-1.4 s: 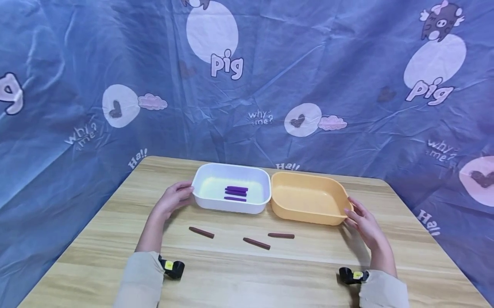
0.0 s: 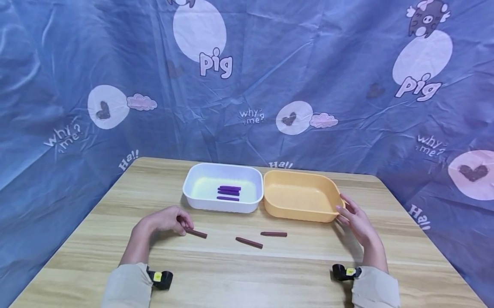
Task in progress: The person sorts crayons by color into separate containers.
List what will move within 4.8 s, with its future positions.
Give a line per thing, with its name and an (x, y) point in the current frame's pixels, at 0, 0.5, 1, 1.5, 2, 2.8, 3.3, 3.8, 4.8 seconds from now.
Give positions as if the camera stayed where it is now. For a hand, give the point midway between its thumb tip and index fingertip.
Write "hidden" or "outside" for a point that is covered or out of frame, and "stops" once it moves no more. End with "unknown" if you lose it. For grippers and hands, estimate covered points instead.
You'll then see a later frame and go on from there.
brown crayon: (196, 233) (198, 229) (207, 219) (223, 207) (240, 198) (277, 184) (290, 181) (290, 184) (288, 197)
left hand: (191, 234) (194, 231) (203, 222) (220, 210) (238, 201) (275, 185) (289, 183) (289, 185) (289, 197)

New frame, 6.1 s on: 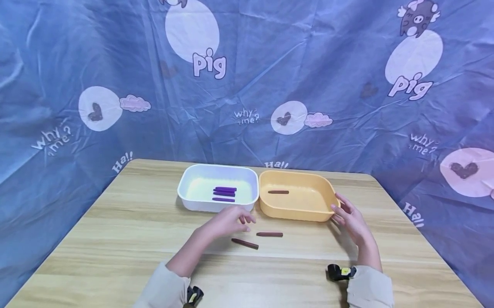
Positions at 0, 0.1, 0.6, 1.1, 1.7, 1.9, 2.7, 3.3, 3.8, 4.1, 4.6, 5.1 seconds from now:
brown crayon: (245, 244) (245, 244) (246, 244) (245, 244) (247, 242) (248, 242) (262, 225) (270, 209) (282, 196) (284, 193) stops
left hand: (257, 229) (253, 231) (245, 245) (244, 248) (244, 246) (246, 245) (259, 227) (269, 212) (280, 199) (283, 195) stops

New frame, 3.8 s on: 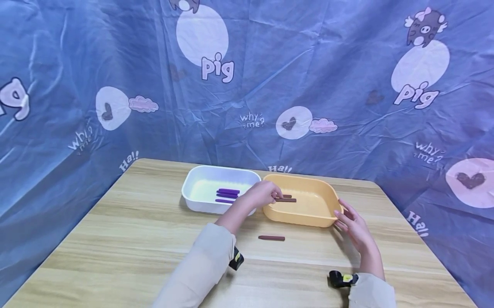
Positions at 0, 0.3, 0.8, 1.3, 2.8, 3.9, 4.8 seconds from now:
left hand: (284, 203) (286, 198) (286, 198) (287, 201) (283, 219) (274, 242) (272, 241)

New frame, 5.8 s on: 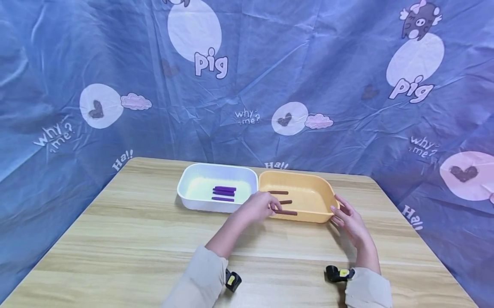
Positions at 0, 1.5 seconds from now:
brown crayon: (286, 212) (281, 192)
left hand: (283, 215) (283, 191)

